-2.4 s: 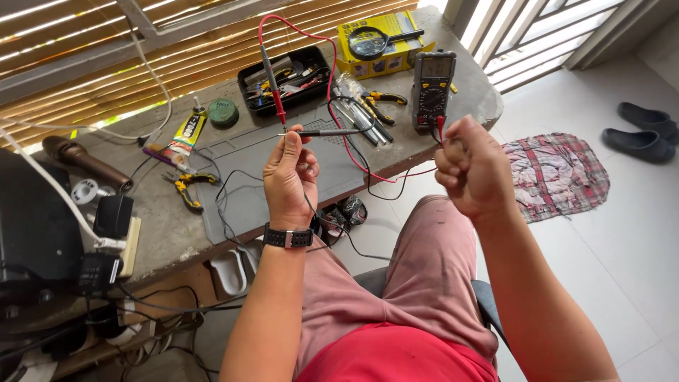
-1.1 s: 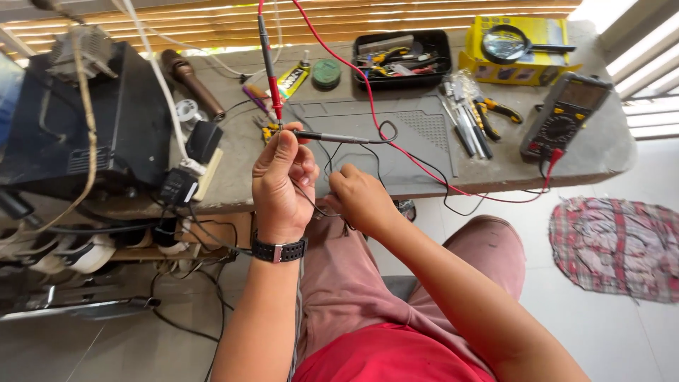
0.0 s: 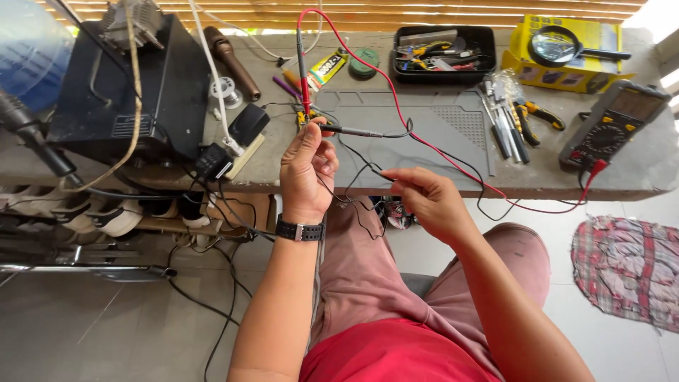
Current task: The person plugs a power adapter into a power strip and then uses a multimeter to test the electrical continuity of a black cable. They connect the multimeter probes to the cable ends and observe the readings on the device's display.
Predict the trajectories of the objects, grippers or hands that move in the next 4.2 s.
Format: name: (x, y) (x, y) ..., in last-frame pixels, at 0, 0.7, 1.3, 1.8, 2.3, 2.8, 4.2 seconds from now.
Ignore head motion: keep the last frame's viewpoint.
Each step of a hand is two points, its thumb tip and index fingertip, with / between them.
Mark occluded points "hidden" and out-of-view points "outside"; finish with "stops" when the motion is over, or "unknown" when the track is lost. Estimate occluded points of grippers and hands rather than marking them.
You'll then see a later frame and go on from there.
red multimeter probe with lead: (303, 83) (322, 84) (347, 92) (361, 98) (362, 99) (363, 102) (367, 103)
black multimeter probe with lead: (352, 132) (367, 139) (378, 144) (384, 150) stops
thin black adapter cable: (361, 186) (376, 194) (362, 196) (402, 226) (422, 259) (380, 218) (404, 212)
left hand: (312, 125)/(320, 120) (328, 133)/(338, 128) (346, 133)/(355, 130) (357, 137)/(361, 134) (358, 136)/(362, 133) stops
right hand: (395, 187)/(387, 175) (409, 195)/(399, 184) (370, 190)/(367, 189) (474, 193)/(465, 203) (519, 209)/(507, 209) (493, 250)/(471, 238) (431, 224)/(432, 225)

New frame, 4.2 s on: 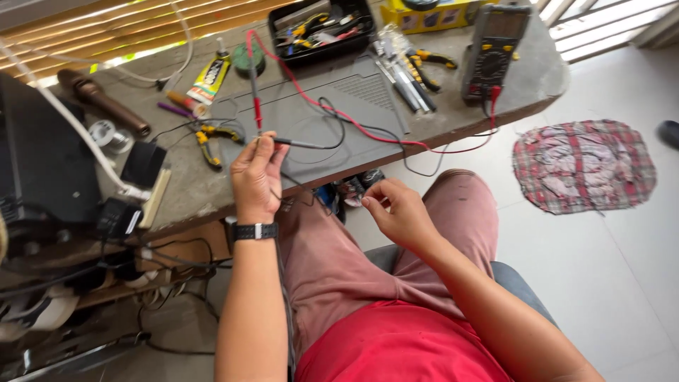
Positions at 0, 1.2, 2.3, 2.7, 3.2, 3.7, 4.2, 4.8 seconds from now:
thin black adapter cable: (334, 196) (356, 235) (420, 196) (430, 196) (431, 210) (431, 193) (416, 250) (385, 235)
right hand: (363, 199)/(365, 199) (384, 181)/(375, 175) (499, 182)/(476, 179) (537, 193)/(502, 186) (523, 192)/(502, 183) (529, 161)/(520, 155) (518, 165)/(511, 154) (437, 185)/(431, 189)

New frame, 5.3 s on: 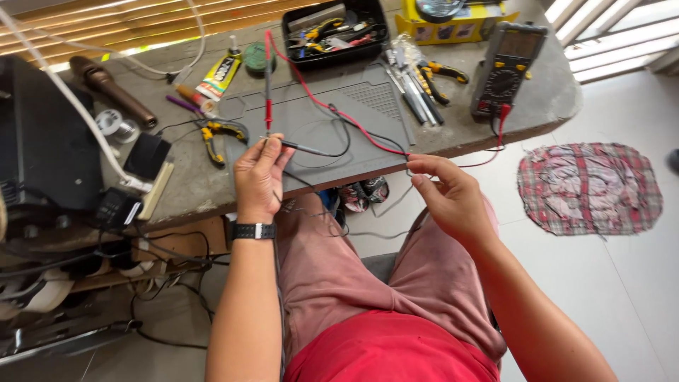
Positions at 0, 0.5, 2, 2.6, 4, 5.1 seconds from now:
red multimeter probe with lead: (268, 102) (273, 102) (281, 107) (281, 102) (380, 38) (549, 183)
black multimeter probe with lead: (303, 149) (306, 149) (305, 153) (307, 145) (391, 56) (548, 187)
thin black adapter cable: (366, 228) (314, 202) (307, 188) (297, 184) (301, 183) (298, 192)
left hand: (275, 140)/(273, 136) (279, 138)/(279, 133) (285, 140)/(286, 138) (287, 140)/(289, 138) (289, 148)/(288, 141) (285, 153)/(283, 147)
right hand: (415, 178)/(408, 163) (339, 170)/(330, 165) (306, 160)/(301, 150) (313, 152)/(301, 142) (388, 71)/(384, 85) (582, 197)/(567, 203)

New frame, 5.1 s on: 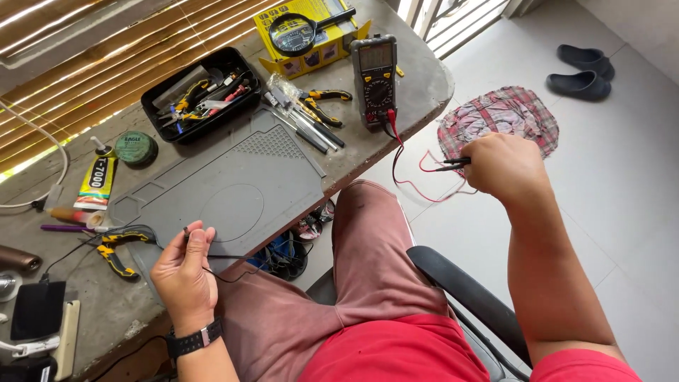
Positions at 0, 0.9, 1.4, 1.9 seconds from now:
red multimeter probe with lead: (451, 162) (396, 184) hidden hidden
black multimeter probe with lead: (452, 167) (400, 187) hidden hidden
thin black adapter cable: (228, 265) (227, 270) (204, 263) (128, 318)
left hand: (197, 234)/(194, 228) (191, 241)/(184, 238) (183, 233)/(177, 229) (75, 332)/(63, 318)
right hand: (481, 167)/(472, 174) (404, 183)/(404, 183) (359, 201)/(361, 199) (140, 292)/(99, 292)

